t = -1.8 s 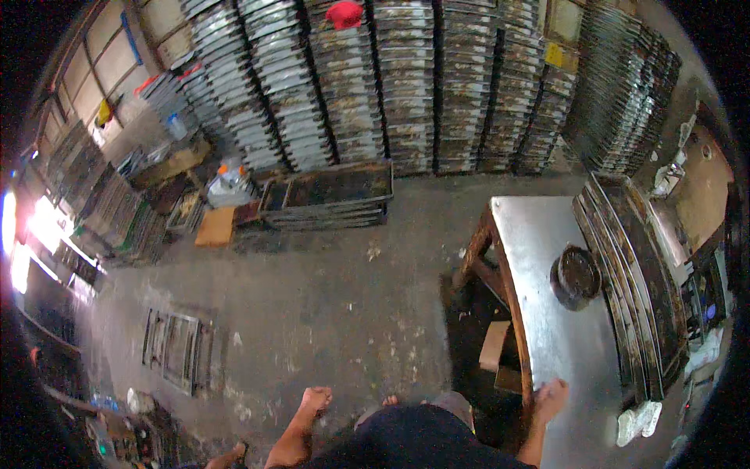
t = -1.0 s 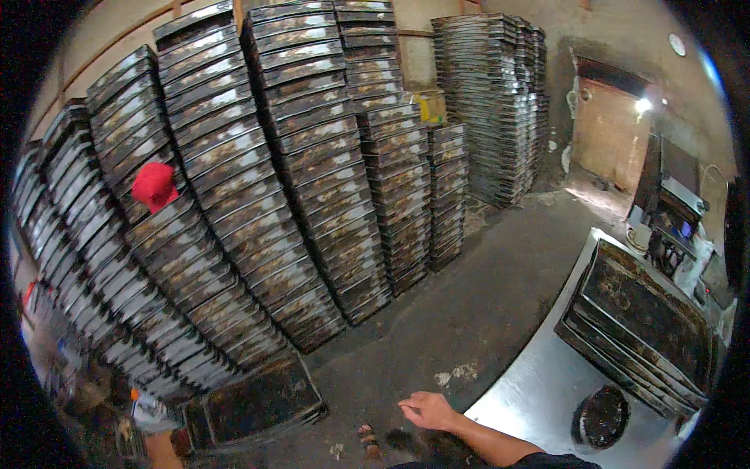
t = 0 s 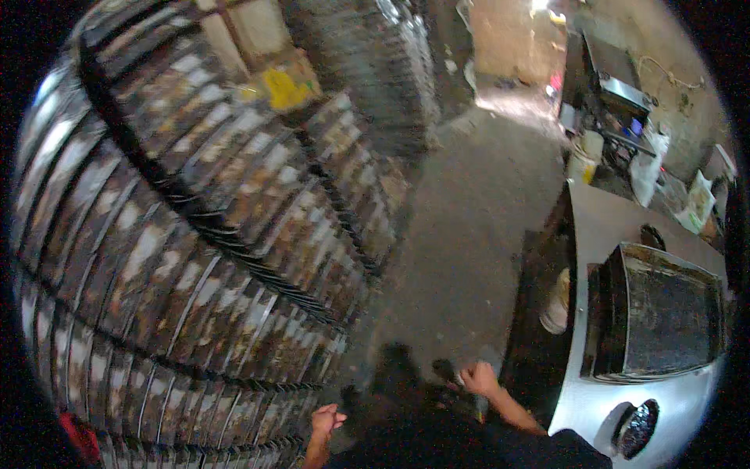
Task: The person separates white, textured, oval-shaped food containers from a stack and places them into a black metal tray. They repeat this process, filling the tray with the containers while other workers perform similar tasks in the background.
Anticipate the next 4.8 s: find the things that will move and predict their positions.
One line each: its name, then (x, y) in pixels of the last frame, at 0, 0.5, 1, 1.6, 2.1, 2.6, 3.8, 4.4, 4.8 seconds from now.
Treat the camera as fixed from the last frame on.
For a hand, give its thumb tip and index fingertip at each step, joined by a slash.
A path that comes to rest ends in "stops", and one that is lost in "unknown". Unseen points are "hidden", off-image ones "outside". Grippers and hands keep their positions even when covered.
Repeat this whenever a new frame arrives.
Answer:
plastic-wrapped pack of paper liners: hidden hidden hidden hidden hidden hidden (684, 389) hidden (714, 232)
left hand: (335, 407)/(336, 406) (341, 315)/(341, 318) (396, 174)/(394, 180) (450, 151)/(446, 152) (558, 133)/(555, 135) (586, 168)/(583, 167) (654, 207)/(651, 205) (724, 230)/(728, 235) (719, 228)/(722, 231)
right hand: (462, 375)/(468, 375) (496, 331)/(498, 339) (482, 305)/(480, 312) (526, 194)/(529, 200) (582, 166)/(583, 170) (660, 202)/(665, 206) (687, 379)/(675, 388) (724, 270)/(728, 282) (702, 225)/(708, 237)

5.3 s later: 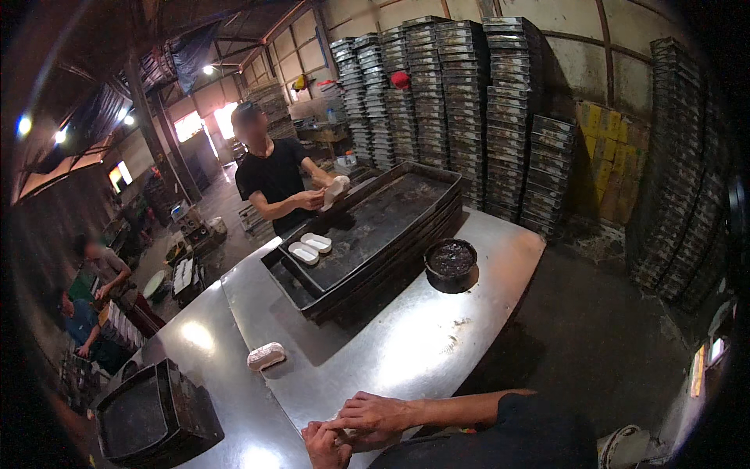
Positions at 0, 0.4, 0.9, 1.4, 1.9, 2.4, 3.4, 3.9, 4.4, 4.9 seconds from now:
plastic-wrapped pack of paper liners: (352, 436) (360, 441) (376, 431) (391, 450) (393, 464) (387, 444) (342, 409) (332, 411) (349, 401) (349, 376)
left hand: (349, 432)/(344, 431) (353, 442)/(347, 430) (360, 439)/(360, 427) outside outside outside/(363, 463) (369, 423)/(318, 410) (330, 421)/(297, 409) (358, 404)/(320, 391) (368, 386)/(326, 382)
right hand: (357, 441)/(329, 425) (363, 446)/(344, 433) (384, 426)/(362, 423) (392, 451)/(394, 447) (394, 464)/(406, 444) (388, 464)/(409, 444) (302, 409)/(329, 398) (339, 419)/(360, 407) (368, 357)/(370, 346) (365, 331)/(359, 331)

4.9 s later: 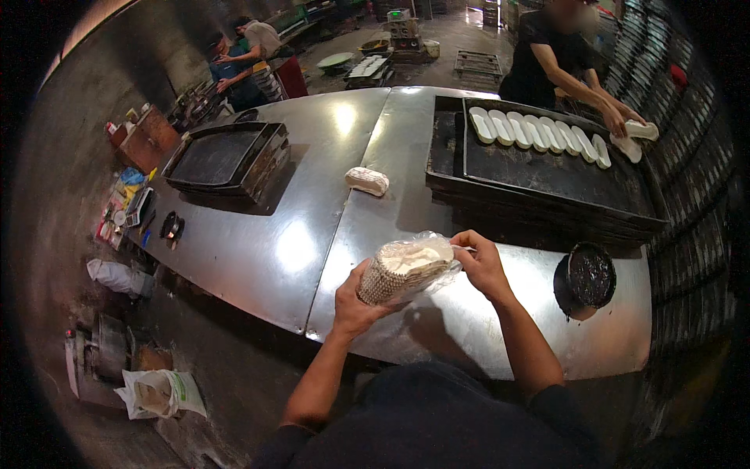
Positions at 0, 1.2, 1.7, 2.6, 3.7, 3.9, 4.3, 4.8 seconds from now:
plastic-wrapped pack of paper liners: (404, 270) (385, 303) (370, 267) (360, 268) stops
stack of oval paper liners: hidden (440, 275) (453, 270) (417, 263) (407, 209) (408, 211) (413, 193) (409, 202)
white oval paper liner: hidden hidden hidden (448, 260) (480, 161) stops
left hand: (400, 299)/(373, 258) (396, 303)/(407, 260) (420, 261)/(402, 236) (435, 265)/(394, 248) (419, 212)/(373, 197) (419, 214)/(375, 200) (440, 212)/(379, 176) (428, 210)/(374, 185)
right hand: (456, 252)/(453, 246) (440, 296)/(453, 246) (448, 278)/(470, 242) (459, 274)/(467, 274) (514, 148)/(516, 151) (508, 171)/(514, 173) (430, 227)/(440, 228) (520, 160)/(527, 169)

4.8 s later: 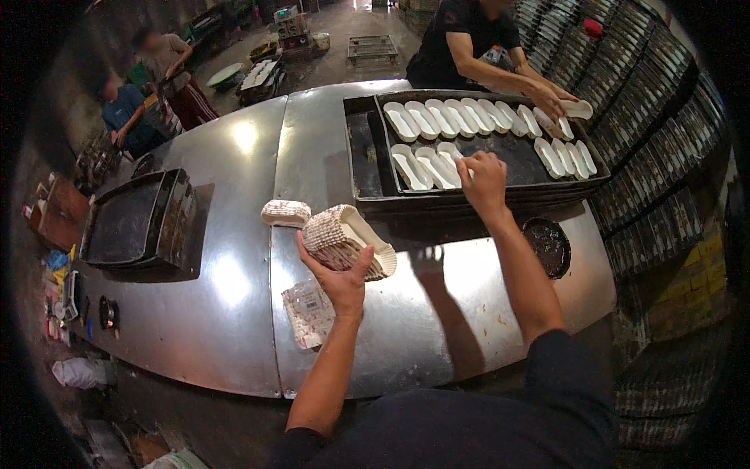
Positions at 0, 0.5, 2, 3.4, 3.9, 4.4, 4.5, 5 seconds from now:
stack of oval paper liners: (347, 243) (367, 237) (471, 226) (320, 272) (319, 235) (314, 252) (326, 240) (336, 234)
white oval paper liner: hidden (444, 172) (520, 162) hidden hidden hidden hidden hidden
white oval paper liner: hidden hidden hidden hidden (386, 201) (392, 174) stops
left hand: (372, 248)/(302, 233) (393, 238)/(316, 234) (507, 237)/(425, 214) (341, 278)/(275, 273) (340, 235)/(278, 235) (337, 254)/(273, 250) (359, 250)/(286, 235) (361, 238)/(293, 228)
right hand: (456, 160)/(464, 166) (456, 195)/(459, 199) (509, 258)/(506, 246) (370, 202)/(374, 201) (400, 200)/(402, 204) (378, 227)/(378, 226) (364, 271)/(361, 262) (427, 168)/(435, 175)

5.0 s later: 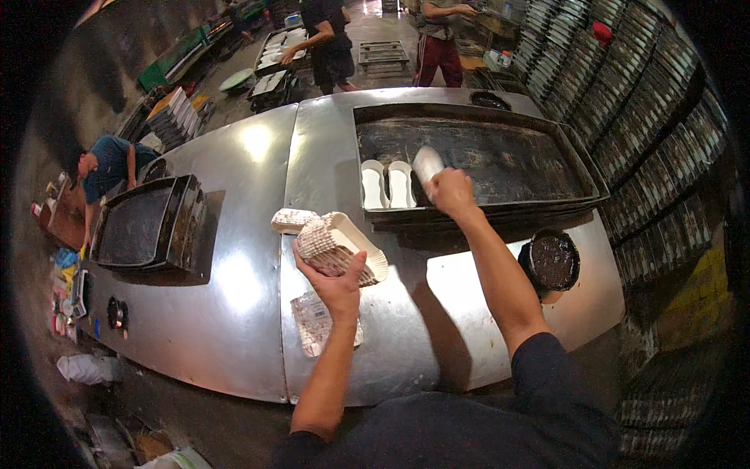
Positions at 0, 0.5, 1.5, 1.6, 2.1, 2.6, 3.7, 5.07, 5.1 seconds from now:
stack of oval paper liners: (340, 249) (352, 240) (353, 247) (365, 251) (432, 244) (438, 241) (484, 229) (517, 224) (518, 224)
white oval paper liner: (429, 168) (419, 185) stops
white oval paper liner: hidden (386, 237) (448, 183) stops
white oval paper liner: hidden hidden (486, 145) (466, 175) stops
white oval paper liner: hidden hidden hidden hidden (472, 231) (492, 179) stops
white oval paper liner: hidden hidden hidden hidden hidden hidden (509, 205) (532, 180) (532, 180)
left hand: (365, 253)/(297, 242) (379, 249)/(308, 230) (379, 251)/(314, 241) (393, 255)/(321, 242) (462, 250)/(398, 234) (468, 246)/(400, 234) (505, 232)/(453, 213) (537, 235)/(492, 208) (539, 234)/(495, 207)
right hand: (429, 180)/(438, 186) (390, 268)/(404, 266) (475, 173)/(483, 181) (468, 185)/(475, 190) (480, 260)/(480, 257) (478, 260)/(474, 255) (528, 232)/(526, 233) (537, 250)/(530, 247) (538, 251)/(531, 248)

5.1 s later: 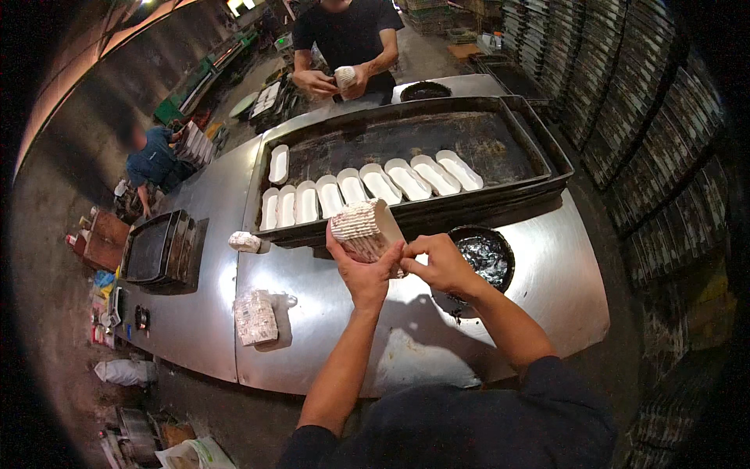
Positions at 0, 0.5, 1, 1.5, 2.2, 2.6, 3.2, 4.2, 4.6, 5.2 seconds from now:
stack of oval paper liners: (367, 234) (362, 234) (400, 221) (404, 229) (397, 213) (360, 224) (387, 208) (374, 223) (317, 276) (318, 297)
white oval paper liner: hidden (484, 124) (481, 167) stops
white oval paper liner: hidden hidden hidden (439, 216) (515, 141) stops
white oval paper liner: hidden hidden hidden hidden hidden hidden hidden (406, 210) (492, 106) (413, 235)
left hand: (402, 244)/(336, 219) (384, 235)/(329, 225) (429, 245)/(372, 204) (432, 251)/(379, 217) (429, 229)/(370, 205) (387, 230)/(336, 221) (420, 223)/(360, 206) (405, 234)/(349, 222) (336, 277)/(298, 275) (318, 305)/(306, 293)
right hand: (406, 264)/(404, 259) (486, 148)/(491, 148) (423, 259)/(430, 255) (433, 262)/(437, 257) (429, 254)/(427, 246) (472, 144)/(478, 146) (421, 240)/(422, 235) (425, 239)/(426, 236) (492, 128)/(495, 131) (420, 273)/(424, 268)

